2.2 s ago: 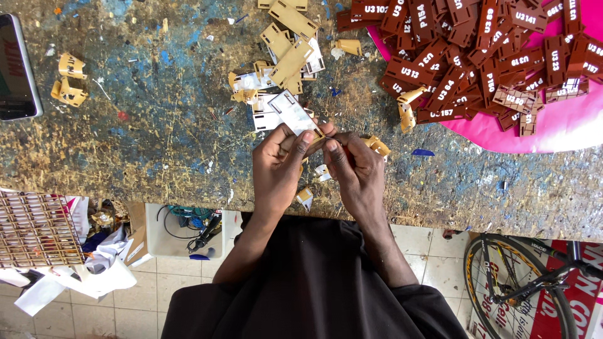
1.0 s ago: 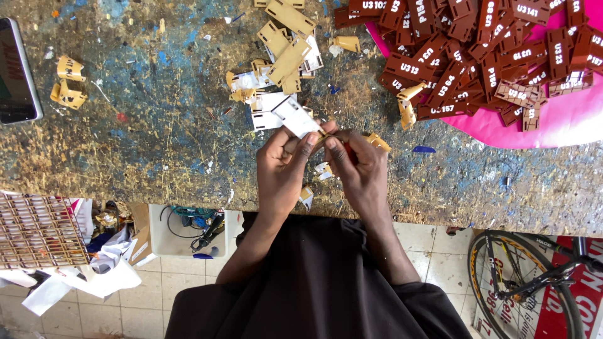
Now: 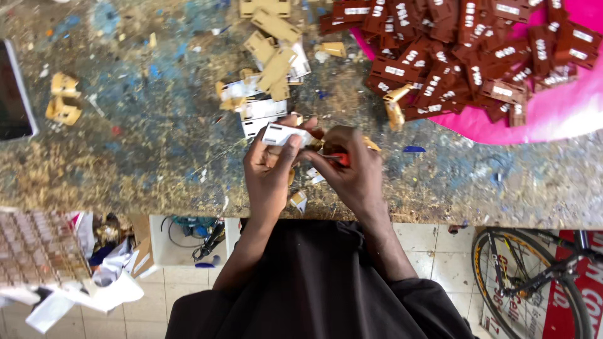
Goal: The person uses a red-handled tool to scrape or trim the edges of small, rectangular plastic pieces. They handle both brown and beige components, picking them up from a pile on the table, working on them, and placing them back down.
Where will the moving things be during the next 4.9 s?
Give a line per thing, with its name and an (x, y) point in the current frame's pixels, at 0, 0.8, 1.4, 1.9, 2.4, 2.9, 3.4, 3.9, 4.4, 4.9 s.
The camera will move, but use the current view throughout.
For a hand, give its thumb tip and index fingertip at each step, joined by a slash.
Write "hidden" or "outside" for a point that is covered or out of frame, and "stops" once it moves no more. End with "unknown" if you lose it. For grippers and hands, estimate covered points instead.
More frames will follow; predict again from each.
brown plastic tag with U3 number: (290, 137) (307, 152) (279, 120) (299, 141) (310, 118) (318, 115) (320, 119) (310, 108) (320, 120) (320, 119)
red utility knife: (341, 159) (339, 173) (353, 215) (349, 183) (339, 175) (324, 166) (324, 167) (326, 172) stops
white and tan backing paper: hidden (299, 158) (315, 219) hidden hidden hidden hidden hidden hidden hidden
left hand: (297, 141)/(296, 119) (293, 163)/(310, 139) (273, 128)/(292, 116) (308, 171)/(311, 146) (296, 135)/(300, 114) (299, 135)/(305, 110) (303, 134)/(312, 112) (292, 128)/(297, 103) (305, 141)/(313, 115) (307, 139)/(314, 113)
right hand: (301, 156)/(325, 138) (315, 167)/(321, 172) (322, 223)/(337, 223) (326, 152)/(336, 138) (350, 135)/(346, 127) (327, 128)/(317, 129) (324, 124)/(318, 131) (319, 141)/(312, 140) (319, 131)/(317, 133) (322, 129)/(320, 131)

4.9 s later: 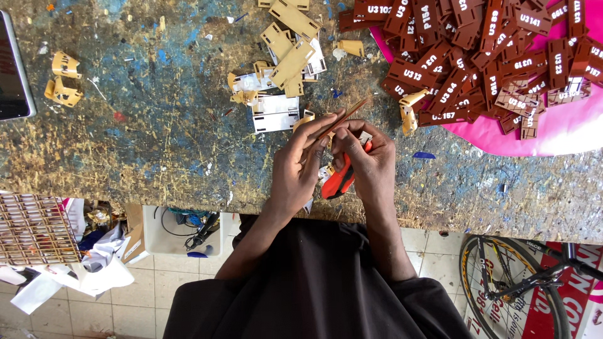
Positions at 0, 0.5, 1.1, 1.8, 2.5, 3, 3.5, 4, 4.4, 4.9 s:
brown plastic tag with U3 number: (339, 121) (326, 113) (336, 117) (296, 111) (299, 112) (299, 114) (304, 115) (298, 124) (297, 123) (306, 131)
red utility knife: (343, 173) (343, 174) (348, 171) (342, 165) (343, 161) (343, 167) (343, 173) (339, 175) (339, 176) (347, 156)
left hand: (324, 140)/(334, 114) (313, 131)/(315, 112) (303, 127)/(295, 93) (305, 129)/(321, 110) (310, 131)/(324, 114) (312, 133)/(328, 120) (316, 135)/(329, 120) (314, 140)/(322, 120) (315, 141)/(326, 124) (331, 146)/(333, 131)
right hand: (339, 130)/(336, 132) (347, 135)/(341, 137) (353, 130)/(354, 121) (332, 139)/(321, 137) (328, 139)/(318, 139) (328, 141)/(322, 156) (328, 141)/(321, 160) (330, 140)/(319, 155) (330, 144)/(323, 160) (335, 143)/(327, 154)

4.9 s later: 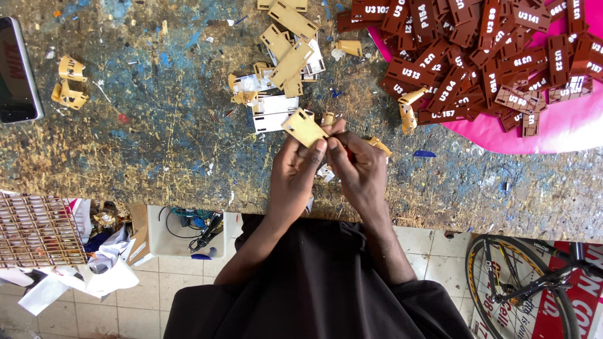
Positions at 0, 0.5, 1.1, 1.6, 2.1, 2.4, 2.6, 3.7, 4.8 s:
brown plastic tag with U3 number: (305, 129) (298, 130) (319, 135) (328, 141) (334, 134) (313, 116) (275, 108) (311, 119) (307, 116)
red utility knife: (347, 154) (349, 158) (351, 169) (345, 182) (339, 190) (343, 191) (344, 200) (339, 178) (326, 189)
tan backing paper: hidden hidden (318, 136) (328, 145) (332, 152) (314, 161) (300, 176) hidden hidden
left hand: (329, 143)/(332, 129) (311, 139)/(300, 115) (329, 147)/(320, 116) (308, 140)/(332, 129) (318, 138)/(332, 129) (304, 132)/(315, 122) (271, 116)/(268, 102) (312, 146)/(298, 113) (276, 127)/(301, 105)
right hand: (334, 141)/(327, 153) (325, 148)/(332, 146) (333, 149)/(335, 160) (343, 149)/(349, 162) (340, 163)/(346, 173) (314, 194)/(324, 194) (312, 205)/(324, 212) (311, 157)/(314, 151) (324, 163)/(314, 160)

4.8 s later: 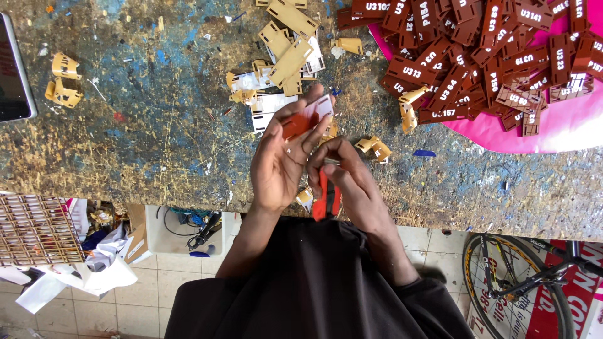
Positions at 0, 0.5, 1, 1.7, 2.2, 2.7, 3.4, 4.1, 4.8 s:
brown plastic tag with U3 number: (307, 117) (314, 126) (323, 112) (333, 117) (336, 123) (328, 116) (333, 150) hidden hidden
red utility knife: (327, 190) (341, 179) hidden hidden hidden (339, 168) (350, 191) (369, 181) (341, 179)
brown plastic tag with P number: (270, 103) (270, 103) (270, 103) (270, 103) (270, 103) (270, 103) (270, 103) (291, 120) (310, 136)
white-covered slotted tag: (262, 122) (262, 122) (262, 122) (262, 122) (262, 122) (262, 122) (262, 122) (282, 116) (275, 121)
left hand: (276, 128)/(301, 105) (291, 129)/(300, 103) (300, 135)/(307, 105) (310, 137)/(319, 110) (313, 140)/(324, 115) (308, 144)/(315, 116) (308, 152)/(318, 155) (281, 124)/(279, 109) (320, 134)/(323, 123)
right hand: (324, 164)/(314, 161) (346, 140)/(325, 137) (323, 147)/(313, 159) (322, 145)/(318, 165) (321, 152)/(318, 167) (321, 157)/(317, 167) (352, 146)/(345, 162) (378, 134)/(368, 116) (335, 139)/(333, 140)

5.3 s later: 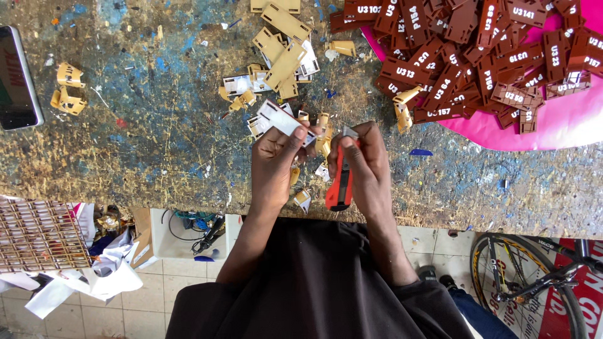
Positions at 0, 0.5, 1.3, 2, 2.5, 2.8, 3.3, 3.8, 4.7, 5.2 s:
red utility knife: (342, 173) (349, 154) (348, 152) (349, 149) (353, 149) (353, 148) (337, 156) (349, 149) (353, 214) (342, 197)
brown plastic tag with P number: (286, 123) (291, 120) (298, 128) (300, 128) (303, 128) (305, 132) (293, 132) (305, 128) (305, 121) (302, 137)
white and tan backing paper: hidden hidden hidden hidden hidden hidden hidden (307, 129) (311, 200) hidden
left hand: (301, 132)/(307, 123) (308, 135)/(315, 115) (316, 139)/(323, 123) (320, 140)/(328, 124) (319, 142)/(326, 124) (320, 144)/(326, 124) (307, 136)/(300, 112) (278, 133)/(315, 114) (298, 135)/(310, 113) (324, 176)/(296, 147)
right hand: (347, 141)/(340, 139) (334, 138)/(328, 144) (333, 140)/(325, 144) (333, 139)/(329, 149) (330, 140)/(328, 151) (329, 136)/(328, 144) (312, 146)/(316, 148) (322, 142)/(331, 135) (328, 213)/(333, 213) (325, 165)/(324, 161)

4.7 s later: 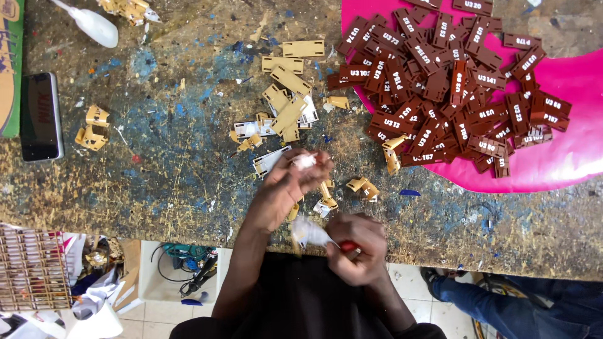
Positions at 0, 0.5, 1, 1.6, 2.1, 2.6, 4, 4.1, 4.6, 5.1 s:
red utility knife: (348, 247) (337, 231) (351, 217) (323, 223) (322, 215) (323, 217) (320, 220) (321, 221) (320, 222) (327, 217)
brown plastic tag with P number: (306, 161) (303, 175) (311, 170) (303, 167) (307, 172) (308, 175) (311, 177) (311, 176) (310, 179) (317, 180)
left hand: (299, 173)/(310, 155) (322, 211)/(298, 184) (312, 191)/(297, 147) (302, 173)/(297, 156) (308, 183)/(305, 167) (307, 183)/(304, 169) (312, 183)/(307, 167) (312, 186)/(308, 172) (311, 185)/(309, 172) (317, 187)/(313, 174)
right hand: (325, 245)/(329, 246) (323, 201)/(322, 197) (320, 200)/(325, 197) (318, 189)/(308, 191) (326, 178)/(321, 180) (324, 179)/(323, 181) (326, 180)/(324, 184) (324, 179)/(322, 183) (332, 182)/(328, 187) (329, 181)/(328, 184)

